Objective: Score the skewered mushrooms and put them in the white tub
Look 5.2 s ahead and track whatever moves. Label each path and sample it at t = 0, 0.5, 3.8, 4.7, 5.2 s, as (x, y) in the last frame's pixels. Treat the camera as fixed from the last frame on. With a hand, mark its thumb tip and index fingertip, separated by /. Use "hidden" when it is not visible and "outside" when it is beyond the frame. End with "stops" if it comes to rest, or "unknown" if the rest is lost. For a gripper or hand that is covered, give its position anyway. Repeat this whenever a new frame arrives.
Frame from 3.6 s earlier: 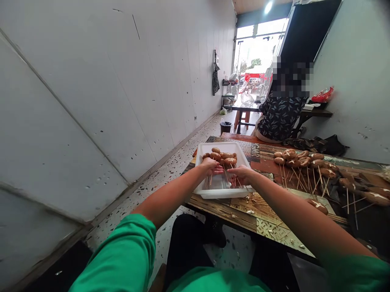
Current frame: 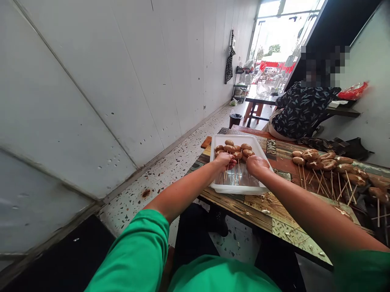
small bunch of mushroom skewers: hidden hidden (267, 135) (243, 144) (246, 151)
left hand: (234, 156)/(236, 156) (231, 150)/(239, 155) (220, 171)/(223, 166) (227, 151)/(229, 146) (225, 154)/(226, 157)
right hand: (242, 162)/(247, 160) (225, 153)/(225, 155) (275, 155)/(278, 158) (234, 152)/(234, 155) (231, 163)/(233, 160)

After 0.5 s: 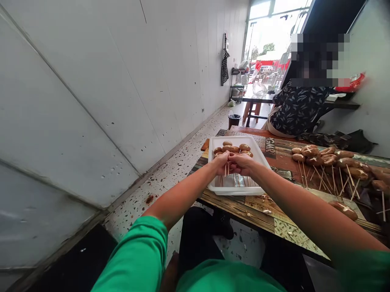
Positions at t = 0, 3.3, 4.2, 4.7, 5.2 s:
small bunch of mushroom skewers: hidden (262, 134) (240, 145) (241, 152) (245, 153)
left hand: (229, 152)/(237, 156) (218, 173)/(220, 168) (225, 153)/(226, 148) (223, 155)/(225, 159) (217, 161)/(220, 158)
right hand: (222, 155)/(223, 157) (272, 154)/(274, 157) (231, 153)/(232, 156) (229, 165)/(231, 161) (292, 154)/(292, 155)

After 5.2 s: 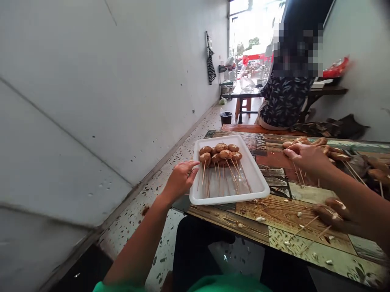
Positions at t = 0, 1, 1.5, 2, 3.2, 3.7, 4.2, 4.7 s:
pair of scored mushroom skewers: (294, 147) (229, 138) (249, 171) (241, 178) (237, 177) (237, 178) (235, 182) (235, 182)
left hand: (199, 169)/(203, 164) (198, 193)/(202, 189) (199, 194)/(203, 190) (201, 195)/(206, 190) (232, 183)/(231, 164) (227, 179)/(228, 168) (226, 183)/(224, 182) (218, 189)/(220, 185)
right hand: (283, 150)/(283, 151) (239, 153)/(241, 151) (237, 153)/(238, 157) (224, 148)/(222, 151) (237, 159)/(233, 160) unknown

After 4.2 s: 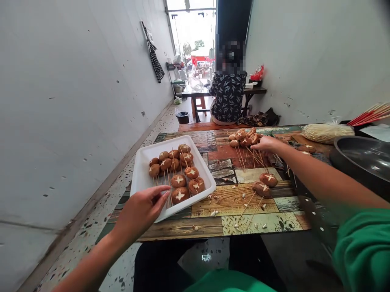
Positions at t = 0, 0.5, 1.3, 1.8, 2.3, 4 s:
bunch of cross-scored mushroom skewers: (252, 139) (254, 137) (190, 157) (170, 161) (166, 175) (170, 176)
left hand: (171, 191)/(172, 190) (162, 201)/(168, 194) (140, 175)/(147, 170) (143, 196)/(138, 176) (156, 185)/(155, 171) (160, 189)/(159, 193)
right hand: (249, 147)/(251, 146) (249, 143)/(249, 145) (228, 154)/(226, 143) (194, 144)/(191, 146) (176, 152)/(169, 150) (169, 151)/(170, 155)

